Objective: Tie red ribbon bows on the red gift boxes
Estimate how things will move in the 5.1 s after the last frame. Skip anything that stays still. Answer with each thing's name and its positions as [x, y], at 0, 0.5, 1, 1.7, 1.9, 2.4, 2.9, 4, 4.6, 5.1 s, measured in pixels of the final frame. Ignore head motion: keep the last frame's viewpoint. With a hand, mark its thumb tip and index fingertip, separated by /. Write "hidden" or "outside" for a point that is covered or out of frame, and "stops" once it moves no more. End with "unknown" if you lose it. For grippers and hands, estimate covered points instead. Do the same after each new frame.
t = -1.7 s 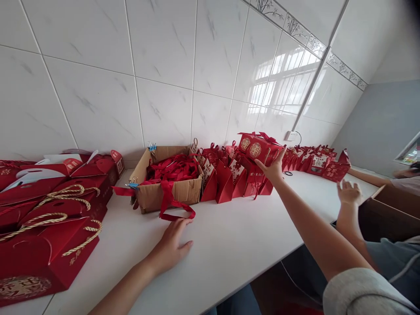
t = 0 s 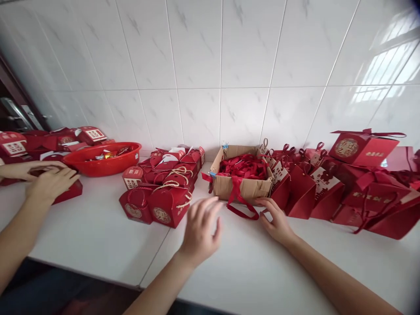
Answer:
red gift box with gold rope handles: [169, 207] [171, 205] [235, 244] [235, 240] [230, 236] [229, 236] [235, 232] [236, 234] [233, 236] [236, 237]
red satin ribbon: [244, 210] [242, 211] [267, 183] [264, 172] [234, 196] [221, 196] [250, 195] [243, 205] [247, 203] [251, 207]
left hand: [215, 219]/[220, 205] [178, 207]/[161, 197] [241, 270]/[223, 212] [223, 221]/[212, 215] [217, 225]/[207, 212] [223, 238]/[216, 218] [232, 218]/[232, 198] [239, 208]/[243, 214] [223, 207]/[224, 210] [229, 211]/[232, 210]
right hand: [263, 214]/[254, 202] [253, 221]/[248, 223] [287, 170]/[284, 174] [294, 161]/[299, 173] [253, 192]/[260, 205] [247, 195]/[254, 206] [263, 200]/[272, 210] [250, 211]/[238, 205] [247, 204]/[247, 208] [246, 209]/[251, 212]

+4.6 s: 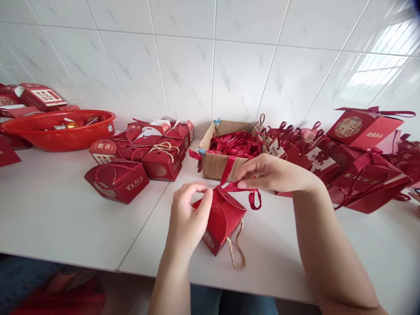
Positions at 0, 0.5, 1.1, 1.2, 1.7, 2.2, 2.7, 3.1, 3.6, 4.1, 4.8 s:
red gift box with gold rope handles: [221, 220] [225, 220] [230, 220] [230, 221] [231, 220] [232, 221] [231, 221] [230, 217] [233, 218] [228, 219] [231, 222]
red satin ribbon: [244, 190] [245, 194] [248, 196] [248, 195] [248, 195] [233, 194] [236, 190] [255, 166] [271, 185] [290, 208] [258, 228]
left hand: [211, 190]/[212, 193] [218, 194]/[221, 192] [227, 195]/[230, 195] [227, 195]/[230, 196] [226, 197]/[228, 199] [226, 196]/[229, 200] [218, 187]/[217, 187] [229, 215]/[221, 191] [229, 214]/[228, 190] [213, 192]/[206, 191] [215, 194]/[208, 191]
right hand: [240, 188]/[239, 192] [238, 192]/[243, 196] [240, 192]/[252, 196] [240, 191]/[253, 195] [238, 193]/[248, 197] [232, 201]/[220, 183] [228, 196]/[229, 194] [259, 146]/[260, 152] unknown

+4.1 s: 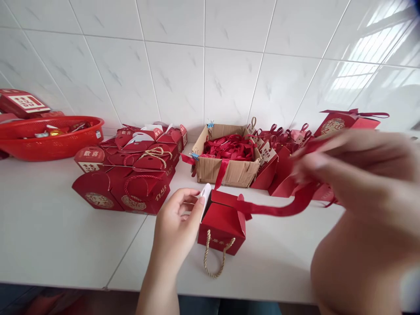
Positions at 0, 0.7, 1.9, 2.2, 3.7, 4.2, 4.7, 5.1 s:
red satin ribbon: [282, 210] [253, 231] [202, 198] [194, 198] [208, 205] [212, 208] stops
left hand: [207, 197]/[200, 196] [209, 199]/[202, 196] [184, 187]/[184, 195] [118, 194]/[126, 205] [75, 216]/[95, 221] [69, 215]/[84, 227] [88, 219]/[82, 216] [116, 200]/[87, 203]
right hand: [305, 147]/[303, 155] [221, 199]/[228, 204] [227, 192]/[220, 193] [254, 196]/[247, 198] [265, 180]/[294, 190] [287, 177]/[312, 182] [286, 160]/[297, 172] [281, 136]/[281, 149]

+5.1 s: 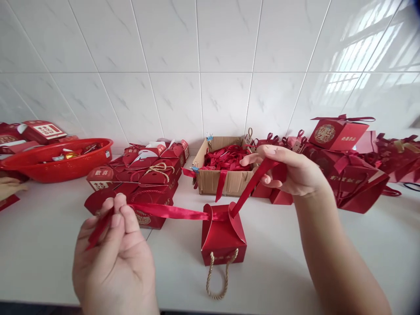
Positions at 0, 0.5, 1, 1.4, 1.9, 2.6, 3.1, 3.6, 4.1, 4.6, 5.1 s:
red gift box with gold rope handles: [223, 236] [223, 236] [238, 236] [248, 223] [246, 219] [247, 223] [241, 221] [239, 212] [238, 206] stops
red satin ribbon: [210, 216] [216, 218] [233, 177] [236, 172] [246, 162] [253, 174] [233, 158] [230, 158] stops
left hand: [127, 215]/[104, 219] [111, 194]/[105, 193] [241, 132]/[235, 129] [231, 130]/[226, 127] [247, 132]/[238, 129] [265, 145]/[261, 141] [234, 132]/[236, 134] [230, 131]/[227, 130] [231, 130]/[228, 129] [232, 128]/[226, 130] [232, 127]/[224, 127]
right hand: [264, 150]/[267, 162] [269, 142]/[273, 163] [281, 149]/[276, 149] [282, 136]/[294, 131] [263, 143]/[255, 141] [247, 152]/[256, 152] [273, 138]/[274, 128] [270, 137]/[274, 121] [273, 138]/[276, 122] [269, 139]/[269, 125] [276, 136]/[279, 117]

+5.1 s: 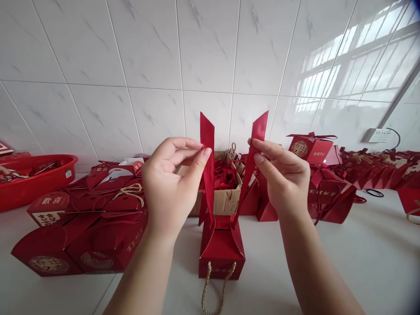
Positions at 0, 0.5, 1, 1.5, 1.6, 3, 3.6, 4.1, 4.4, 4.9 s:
red gift box with gold rope handles: [221, 249] [221, 249] [221, 249] [221, 249] [221, 249] [221, 249] [221, 249] [221, 249] [221, 249] [228, 255]
red satin ribbon: [209, 182] [206, 181] [209, 181] [223, 176] [223, 174] [227, 185] [220, 182] [221, 179] [228, 169] [222, 208]
left hand: [210, 151]/[202, 150] [204, 146]/[190, 138] [212, 151]/[209, 148] [232, 165]/[228, 163] [232, 165]/[228, 165] [225, 186]/[228, 177] [220, 164]/[219, 169] [220, 156]/[224, 165] [220, 160]/[218, 151] [165, 199]/[155, 212]
right hand: [257, 158]/[258, 141] [261, 153]/[260, 136] [250, 157]/[248, 148] [233, 174]/[226, 161] [235, 173]/[226, 162] [235, 181]/[228, 185] [232, 184]/[223, 183] [232, 179]/[221, 179] [243, 166]/[233, 162] [282, 197]/[282, 207]

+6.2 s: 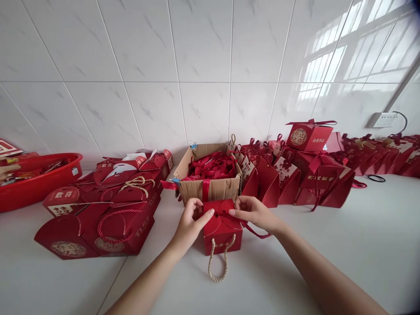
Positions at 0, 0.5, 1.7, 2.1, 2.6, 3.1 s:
red satin ribbon: [222, 213] [222, 222] [222, 218] [223, 218] [219, 216] [219, 216]
left hand: [212, 210]/[203, 209] [215, 216]/[207, 228] [213, 221]/[200, 229] stops
right hand: [231, 214]/[242, 214] [235, 229]/[249, 231] [230, 212]/[231, 202] [228, 214]/[231, 213] [224, 220]/[227, 214] [226, 213]/[229, 220]

